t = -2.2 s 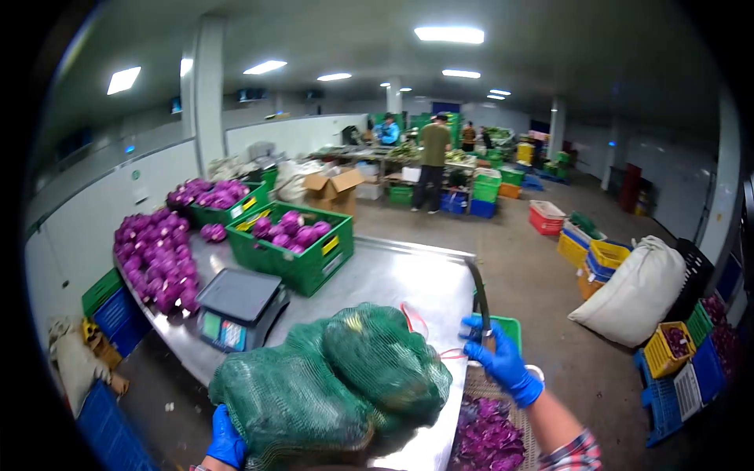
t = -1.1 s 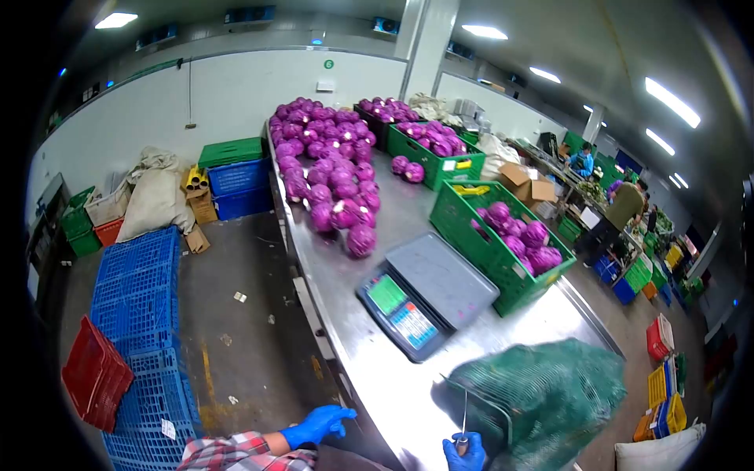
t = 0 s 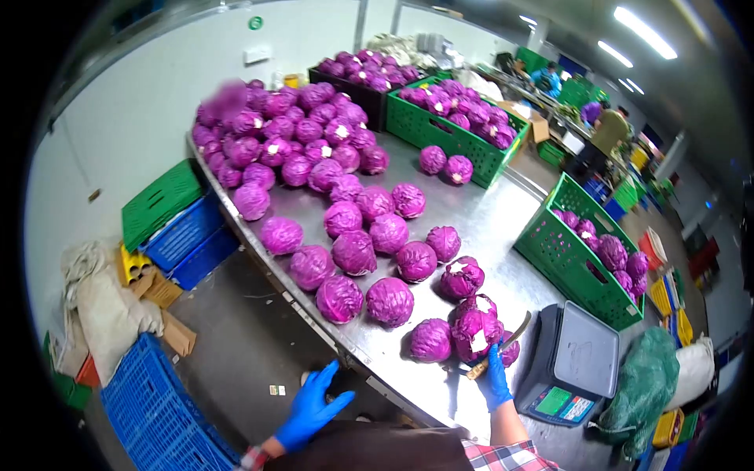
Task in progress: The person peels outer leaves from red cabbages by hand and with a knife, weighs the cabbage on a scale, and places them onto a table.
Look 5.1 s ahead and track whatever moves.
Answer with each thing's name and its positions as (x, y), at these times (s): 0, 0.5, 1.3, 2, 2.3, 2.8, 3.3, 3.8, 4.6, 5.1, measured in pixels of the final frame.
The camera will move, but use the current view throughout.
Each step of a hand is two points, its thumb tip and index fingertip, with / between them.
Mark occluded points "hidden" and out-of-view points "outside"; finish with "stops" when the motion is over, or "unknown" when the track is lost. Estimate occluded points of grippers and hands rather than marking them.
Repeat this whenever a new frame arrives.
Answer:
curved knife with wooden handle: (501, 346) (499, 355) (353, 195) (351, 164) (481, 324) (429, 337) (387, 304) (354, 215) (363, 227) (391, 267)
red cabbage: (476, 327) (475, 330) (333, 191) (311, 153) stops
red cabbage: (390, 301) (399, 292) (290, 166) (305, 128) stops
red cabbage: (311, 267) (311, 267) (311, 267) (311, 267) (311, 267) (311, 262) (304, 224) (285, 184) (285, 191) (285, 191)
red cabbage: (431, 340) (431, 340) (431, 340) (431, 340) (431, 340) (401, 330) (369, 294) (329, 217) (304, 210) (304, 210)
red cabbage: (339, 299) (339, 299) (339, 299) (339, 299) (339, 299) (339, 299) (339, 299) (339, 299) (330, 293) (334, 255)
red cabbage: (353, 252) (353, 252) (353, 252) (353, 252) (353, 252) (353, 252) (353, 252) (352, 252) (351, 252) (370, 273)
left hand: (349, 395)/(335, 364) (400, 311)/(422, 277) (286, 154)/(285, 153) (307, 128)/(311, 117) (331, 228)/(352, 217) (297, 273)/(333, 258) (291, 232)/(320, 203) (283, 193)/(291, 159) (319, 289)/(340, 263) (320, 228)/(337, 244)
right hand: (492, 344)/(482, 342) (497, 350)/(485, 340) (354, 192)/(341, 196) (340, 161)/(343, 161) (458, 324)/(472, 323) (415, 329)/(429, 326) (381, 294)/(394, 293) (347, 210)/(350, 212) (352, 237)/(367, 227) (379, 262)/(390, 260)

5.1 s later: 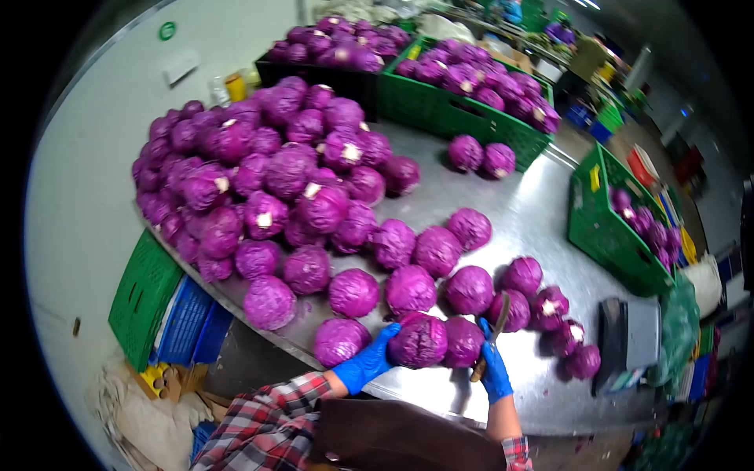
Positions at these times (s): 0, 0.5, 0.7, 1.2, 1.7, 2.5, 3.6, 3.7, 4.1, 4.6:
curved knife with wooden handle: (492, 337) (460, 307) (418, 255) (536, 347) (602, 361) (583, 365) (508, 365) (512, 362) (556, 359) (632, 388)
red cabbage: (418, 340) (369, 291) (308, 257) (277, 232) hidden hidden (264, 257) stops
red cabbage: (462, 341) (430, 292) (363, 251) stops
red cabbage: (565, 337) (565, 337) (565, 337) (565, 337) (568, 338) (529, 338) (469, 351) (469, 351) (464, 355) (437, 360)
red cabbage: (582, 361) (582, 361) (582, 361) (582, 361) (586, 360) (571, 369) (506, 402) stops
red cabbage leaf: hidden hidden hidden hidden hidden hidden hidden hidden (517, 375) (605, 393)
left hand: (394, 322)/(413, 323) (326, 274)/(359, 267) (272, 246)/(293, 234) (273, 225)/(253, 202) (559, 355)/(593, 338) (535, 307)/(544, 317) (468, 350)/(453, 324) (474, 352)/(454, 321) (454, 340)/(461, 329) (420, 314)/(475, 341)
right hand: (482, 340)/(482, 321) (465, 298)/(442, 279) (406, 251)/(399, 239) (532, 336)/(534, 326) (598, 359)/(599, 350) (582, 364)/(570, 349) (491, 370)/(503, 359) (489, 369)/(499, 362) (538, 372)/(534, 375) (626, 394)/(621, 391)

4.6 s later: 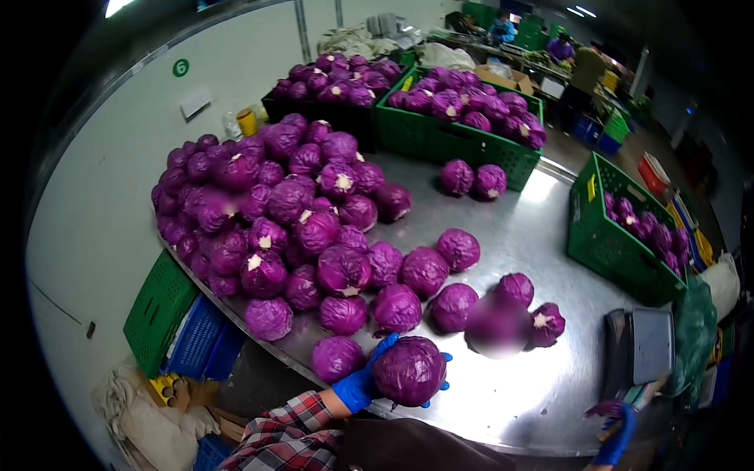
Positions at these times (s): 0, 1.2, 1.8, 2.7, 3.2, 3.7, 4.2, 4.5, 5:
curved knife with wooden handle: (636, 404) (572, 334) (572, 350) (428, 215) (506, 226) (548, 300) (417, 209) (402, 216) (531, 321)
red cabbage: (409, 370) (335, 279) hidden hidden hidden hidden hidden hidden hidden
red cabbage: (454, 408) (454, 408) (454, 408) (454, 408) (454, 408) (422, 353) (415, 356) (402, 310) (339, 177)
red cabbage: (454, 307) (454, 307) (453, 308) (263, 159) (270, 168) stops
red cabbage: (544, 324) (544, 324) (550, 342) (406, 223) (403, 230) stops
red cabbage: (514, 291) (514, 291) (514, 291) (514, 291) (514, 291) (526, 299) (390, 223) (371, 223) (371, 223)
left hand: (391, 324)/(448, 353) (411, 228)/(422, 190) (456, 326)/(484, 298) (278, 174)/(269, 134) (334, 199)/(339, 168) (413, 365)/(444, 349) (402, 378)/(448, 356) (391, 344)/(427, 305) (337, 196)/(345, 155)
right hand: (630, 411)/(624, 408) (557, 330)/(577, 325) (574, 338)/(569, 327) (418, 204)/(416, 202) (488, 235)/(489, 229) (538, 293)/(544, 281) (404, 203)/(405, 196) (390, 204)/(397, 201) (519, 317)/(526, 309)

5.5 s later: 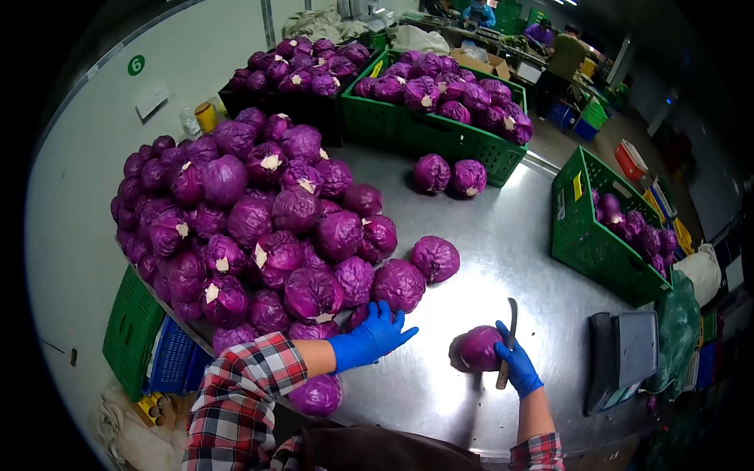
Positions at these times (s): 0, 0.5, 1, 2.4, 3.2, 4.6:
curved knife with wooden handle: (508, 343) (423, 256) (433, 253) (422, 158) (446, 216) (397, 174)
red cabbage: (481, 349) (390, 265) (382, 251) (382, 249) (382, 249) (365, 181)
red cabbage: (370, 324) (368, 346) (366, 345) (212, 266) (223, 249) (226, 247)
red cabbage: (434, 259) (434, 259) (434, 259) (434, 259) (413, 215) (406, 205)
red cabbage: (468, 178) (468, 178) (468, 178) (406, 155) (371, 164) (371, 164)
left hand: (381, 348)/(412, 324) (364, 372)/(400, 342) (371, 369)/(391, 319) (210, 283)/(180, 260) (228, 267)/(195, 237) (326, 412)/(296, 366)
right hand: (498, 342)/(498, 324) (411, 245)/(412, 233) (423, 245)/(419, 236) (414, 170)/(411, 152) (437, 206)/(435, 202) (376, 156)/(375, 168)

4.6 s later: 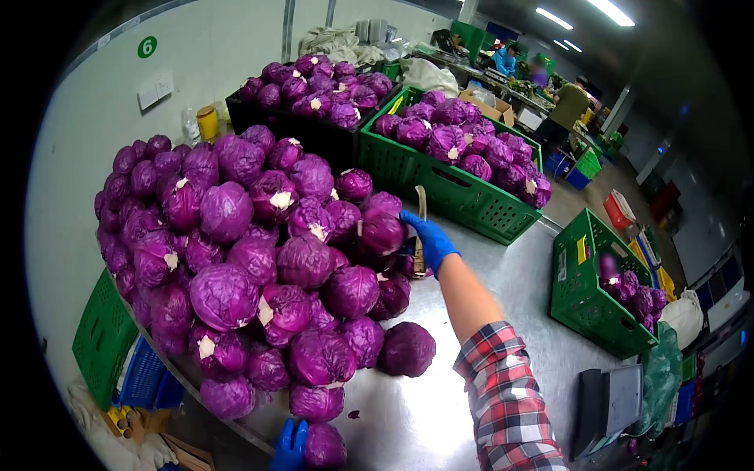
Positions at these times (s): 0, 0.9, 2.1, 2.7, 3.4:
curved knife with wooden handle: (421, 231) (452, 352) (410, 305) (455, 332) (472, 390)
red cabbage: (389, 294) (389, 294) (389, 295) (431, 329) (428, 376)
red cabbage: (382, 232) (356, 226) stops
red cabbage: (406, 349) (427, 343) (367, 186) stops
red cabbage: (320, 447) (314, 448) (321, 440) (337, 164) hidden
left hand: outside/(301, 427) (318, 466)/(302, 426) (315, 470)/(303, 428) (351, 186)/(340, 135) (422, 358)/(428, 344)
right hand: (400, 210)/(396, 220) (446, 343)/(442, 331) (387, 301)/(410, 271) (448, 322)/(446, 312) (484, 368)/(451, 391)

